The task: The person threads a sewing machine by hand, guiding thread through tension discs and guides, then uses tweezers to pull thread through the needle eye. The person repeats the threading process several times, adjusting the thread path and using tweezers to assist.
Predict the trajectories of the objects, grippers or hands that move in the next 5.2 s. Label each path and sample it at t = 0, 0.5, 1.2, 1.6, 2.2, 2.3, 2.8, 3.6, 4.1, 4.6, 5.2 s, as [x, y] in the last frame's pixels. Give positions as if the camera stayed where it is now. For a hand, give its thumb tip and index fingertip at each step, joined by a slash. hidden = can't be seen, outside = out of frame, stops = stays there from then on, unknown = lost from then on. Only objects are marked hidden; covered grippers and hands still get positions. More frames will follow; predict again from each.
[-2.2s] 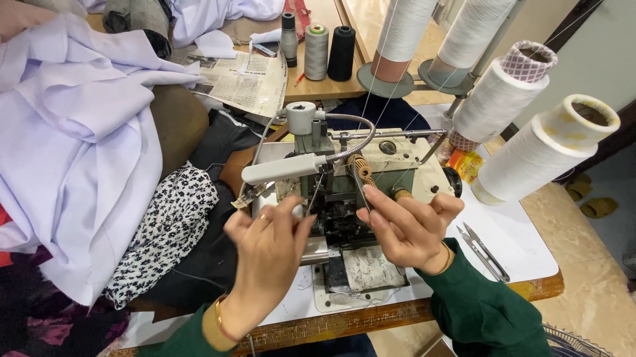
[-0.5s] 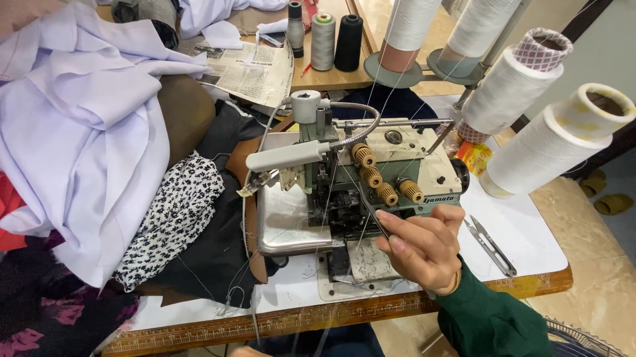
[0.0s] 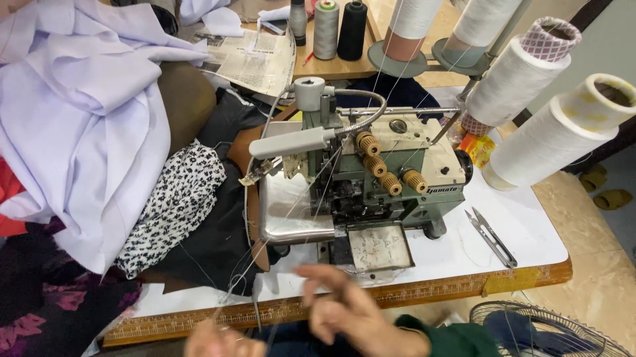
metal tweezers: [343, 296] [376, 283] [395, 295] [410, 305] [420, 289] [411, 289] [400, 265] [392, 313] [395, 249] [379, 207] [429, 211]
white thread strand: [273, 233] [238, 236] [346, 245] [359, 234] [350, 225] [347, 226] [335, 203] [351, 213] [360, 195] [340, 217] [335, 186]
left hand: [228, 347]/outside [165, 309]/[191, 306] [282, 330]/[282, 322] [335, 263]/[335, 257] [372, 298]/[357, 290] [369, 295]/[368, 282] [317, 232]/[318, 229] [356, 281]/[355, 276] [341, 229]/[341, 226] [325, 214]/[325, 224] [321, 202]/[311, 232]
right hand: [328, 307]/[302, 279] [340, 298]/[330, 272] outside/[321, 346] [363, 330]/[373, 320] [373, 294]/[367, 298] [372, 291]/[373, 296] [354, 269]/[362, 227] [373, 309]/[362, 280] [360, 234]/[353, 229] [368, 228]/[362, 223] [449, 253]/[413, 212]

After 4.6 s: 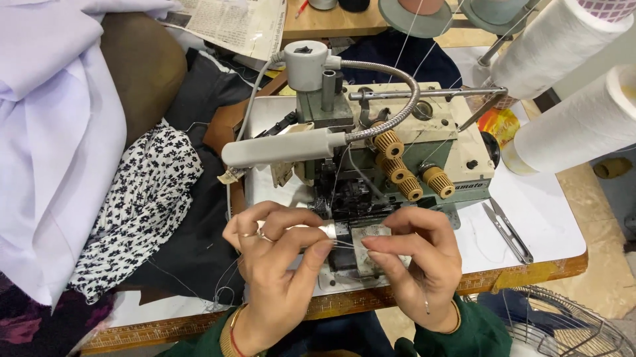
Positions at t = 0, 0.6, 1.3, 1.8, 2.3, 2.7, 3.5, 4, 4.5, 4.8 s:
metal tweezers: [393, 223] [461, 236] [416, 265] [417, 243] [454, 192] [455, 174] [438, 153] [437, 150] [432, 150] [432, 169]
white thread strand: [344, 236] [338, 198] [341, 204] [342, 196] [338, 174] [368, 171] [360, 177] [356, 179] stops
left hand: [325, 237]/[325, 245] [320, 224]/[307, 254] [323, 208]/[334, 243] [329, 207]/[331, 246] [324, 224]/[319, 218] [367, 230]/[367, 199] [351, 230]/[351, 213] [345, 226]/[346, 209] [341, 220]/[340, 201] [343, 220]/[340, 202]
right hand: [379, 251]/[370, 241] [491, 303]/[436, 230] [397, 267]/[410, 255] [396, 244]/[404, 233] [429, 188]/[440, 183] [420, 169]/[432, 164] [406, 143]/[415, 152] [403, 140]/[409, 151] [398, 139]/[405, 149] [397, 152]/[408, 164]

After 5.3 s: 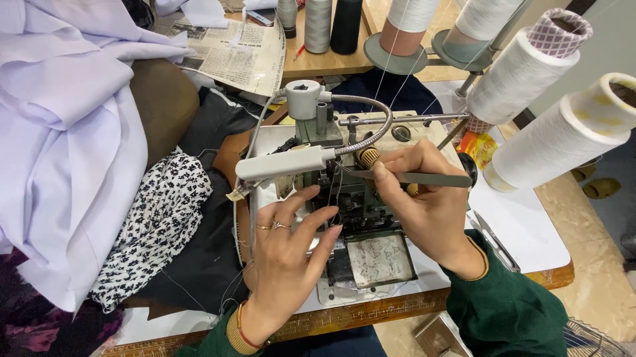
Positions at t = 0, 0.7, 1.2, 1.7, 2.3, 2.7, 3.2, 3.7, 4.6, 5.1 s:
metal tweezers: [407, 178] [404, 197] [409, 204] [403, 208] [404, 210] [402, 204] [401, 207] [415, 195] [410, 157] [414, 152]
white thread strand: [340, 186] [339, 184] [339, 196] [334, 199] [334, 197] [330, 201] [333, 201] [344, 197] [342, 190] [345, 189]
left hand: [337, 225]/[334, 210] [329, 199]/[324, 176] [327, 194]/[331, 190] [321, 193]/[329, 194] [314, 191]/[327, 202] [311, 190]/[328, 202] [310, 190]/[330, 201] [316, 210]/[323, 207] [313, 248]/[306, 240] [312, 248]/[306, 241]
right hand: [376, 166]/[387, 176] [379, 198]/[385, 197] [383, 208]/[390, 208] [383, 214]/[389, 204] [378, 208]/[387, 204] [380, 209]/[391, 202] [378, 208]/[387, 203] [399, 192]/[408, 193] [384, 159]/[393, 159] [391, 154]/[403, 154]

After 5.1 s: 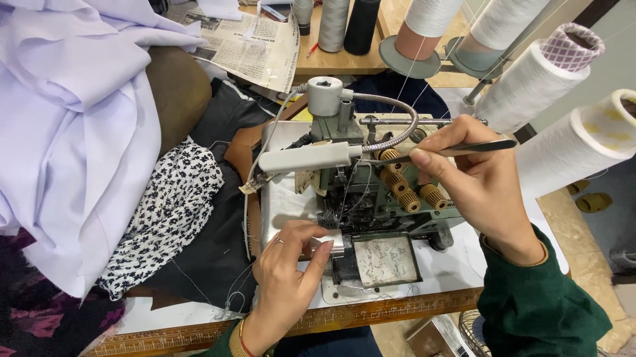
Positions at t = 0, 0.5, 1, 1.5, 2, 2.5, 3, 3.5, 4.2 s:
metal tweezers: [439, 153] [433, 149] [433, 146] [433, 152] [431, 156] [435, 159] [433, 163] [448, 166] [490, 163]
right hand: [416, 153]/[427, 155] [405, 151]/[415, 153] [404, 148]/[414, 151] [402, 153]/[413, 155] [401, 156]/[411, 160] [405, 158]/[414, 160] [402, 165]/[412, 165] [418, 167]/[424, 163] [480, 157]/[485, 174]

